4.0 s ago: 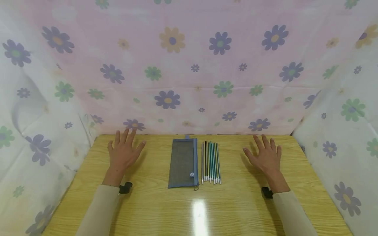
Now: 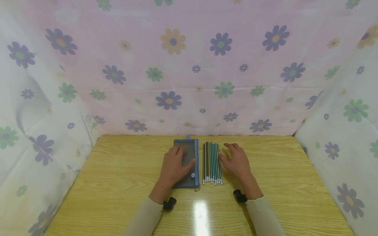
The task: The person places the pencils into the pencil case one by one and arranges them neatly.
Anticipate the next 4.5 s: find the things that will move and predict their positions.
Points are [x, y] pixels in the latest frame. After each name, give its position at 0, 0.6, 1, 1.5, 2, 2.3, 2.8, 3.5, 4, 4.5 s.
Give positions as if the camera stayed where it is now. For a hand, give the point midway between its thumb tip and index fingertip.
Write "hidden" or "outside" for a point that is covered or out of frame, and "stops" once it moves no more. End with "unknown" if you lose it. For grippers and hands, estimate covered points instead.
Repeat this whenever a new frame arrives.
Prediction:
right hand: [218, 149] [215, 149] [215, 150] [216, 152] [216, 155] [216, 155] [215, 157] [216, 161] [215, 164] [217, 165]

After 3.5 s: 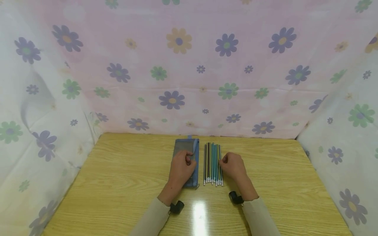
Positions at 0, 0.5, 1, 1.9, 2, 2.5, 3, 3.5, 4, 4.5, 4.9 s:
green striped pencil: [221, 165] [221, 164] [221, 165] [223, 166] [223, 166] [221, 164] [215, 162] [208, 160] [203, 160] stops
right hand: [218, 162] [217, 165] [218, 167] [220, 167] [220, 167] [217, 165] [213, 162] [205, 160] [200, 159] [198, 158] [196, 158]

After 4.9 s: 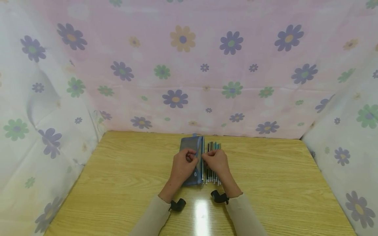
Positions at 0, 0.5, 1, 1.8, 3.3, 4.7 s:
right hand: [199, 157] [199, 157] [198, 157] [198, 158] [213, 151] [219, 160]

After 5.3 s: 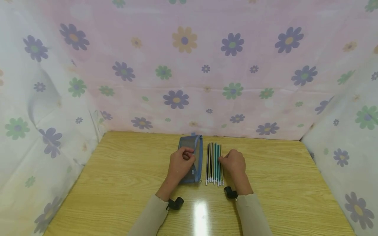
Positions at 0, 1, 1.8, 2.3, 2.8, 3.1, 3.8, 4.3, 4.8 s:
yellow striped pencil: [221, 165] [223, 165] [224, 164] [224, 164] [221, 163] [220, 162] [216, 160] [212, 160] [208, 159]
right hand: [218, 162] [219, 161] [219, 161] [219, 158] [216, 156] [215, 156] [211, 155] [207, 155] [204, 154]

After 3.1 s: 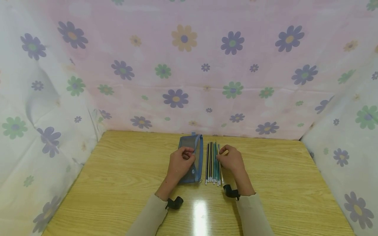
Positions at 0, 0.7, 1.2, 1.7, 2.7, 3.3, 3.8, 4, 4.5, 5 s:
yellow striped pencil: [220, 161] [216, 160] [212, 159] [208, 158] [203, 158] [201, 159] [199, 160] [199, 160] hidden hidden
right hand: [214, 155] [210, 155] [207, 155] [203, 154] [200, 152] [199, 153] [198, 154] [198, 154] [201, 152] [208, 150]

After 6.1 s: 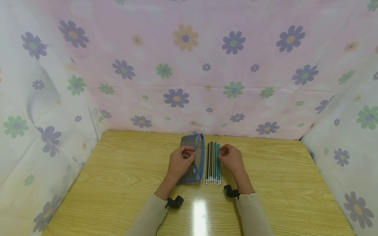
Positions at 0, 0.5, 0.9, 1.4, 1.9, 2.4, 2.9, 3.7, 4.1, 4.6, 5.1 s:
teal striped pencil: [220, 164] [220, 164] [221, 164] [226, 165] [225, 165] [225, 165] [226, 164] [221, 161] [217, 159] [211, 158] [209, 158]
right hand: [216, 153] [217, 155] [218, 156] [222, 161] [222, 161] [222, 162] [221, 162] [216, 154] [212, 153] [207, 152] [205, 152]

